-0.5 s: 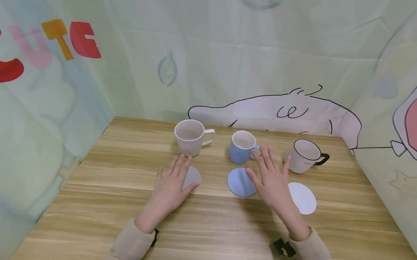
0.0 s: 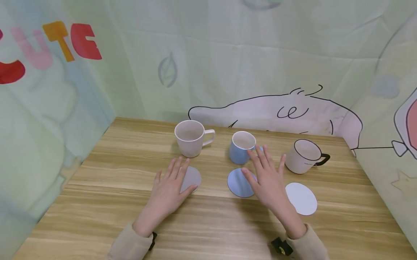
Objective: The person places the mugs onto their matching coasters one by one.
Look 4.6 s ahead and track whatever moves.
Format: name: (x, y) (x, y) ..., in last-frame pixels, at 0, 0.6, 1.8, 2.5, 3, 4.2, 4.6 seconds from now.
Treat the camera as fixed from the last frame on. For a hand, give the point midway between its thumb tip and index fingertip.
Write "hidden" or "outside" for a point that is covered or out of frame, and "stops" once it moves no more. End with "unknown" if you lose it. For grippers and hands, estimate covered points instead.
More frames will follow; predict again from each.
left hand: (185, 172) (182, 173) (173, 180) (172, 182) stops
right hand: (236, 159) (232, 156) (226, 142) (222, 135) unknown

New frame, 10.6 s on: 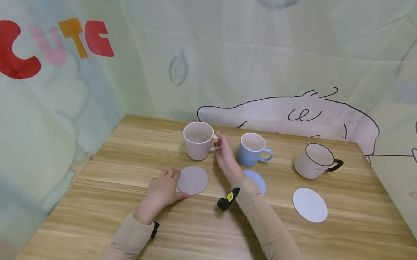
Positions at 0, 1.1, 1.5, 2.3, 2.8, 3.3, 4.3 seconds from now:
large pale beige mug: (199, 141) (196, 144) (195, 148) (193, 156) (192, 161) (191, 163) (191, 167)
right hand: (211, 135) (209, 137) (208, 140) (207, 147) (207, 152) (207, 154) (207, 157)

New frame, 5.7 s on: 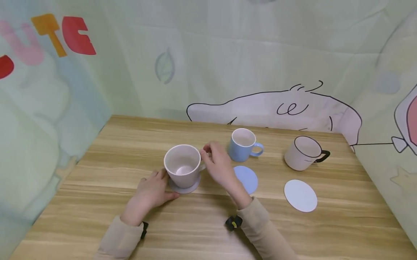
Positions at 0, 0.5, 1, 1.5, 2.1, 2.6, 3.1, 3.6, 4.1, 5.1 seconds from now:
left hand: (168, 181) (167, 186) (167, 197) (178, 197) (189, 199) (201, 196) (212, 186) (219, 177) (225, 178) (229, 177)
right hand: (195, 150) (199, 148) (211, 143) (217, 141) (229, 138) (237, 136) (237, 137) (244, 135) (246, 135) (249, 137)

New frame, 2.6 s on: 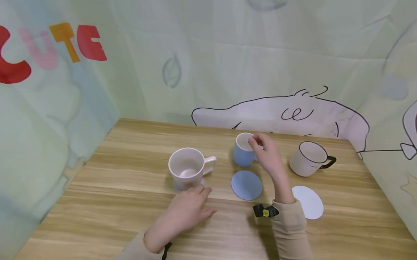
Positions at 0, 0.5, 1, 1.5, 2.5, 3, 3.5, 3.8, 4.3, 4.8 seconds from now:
left hand: (205, 199) (215, 189) (223, 180) (228, 181) (233, 180) stops
right hand: (241, 140) (241, 141) (248, 139) (250, 139) (253, 141) (252, 143) (253, 143) (252, 145) (252, 149) (253, 149)

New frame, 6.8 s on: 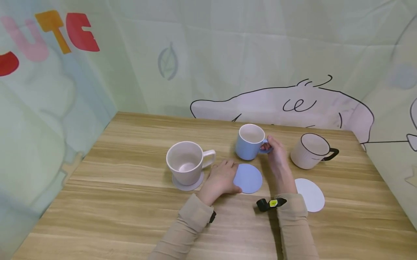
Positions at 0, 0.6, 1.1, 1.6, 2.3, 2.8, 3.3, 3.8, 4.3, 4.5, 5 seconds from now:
blue mug with white interior: (250, 142) (252, 142) (252, 146) (254, 150) (255, 156) (254, 162) (255, 165) (254, 166) stops
right hand: (260, 141) (263, 141) (263, 143) (266, 147) (268, 152) (268, 155) (268, 156) (265, 159) (262, 160) stops

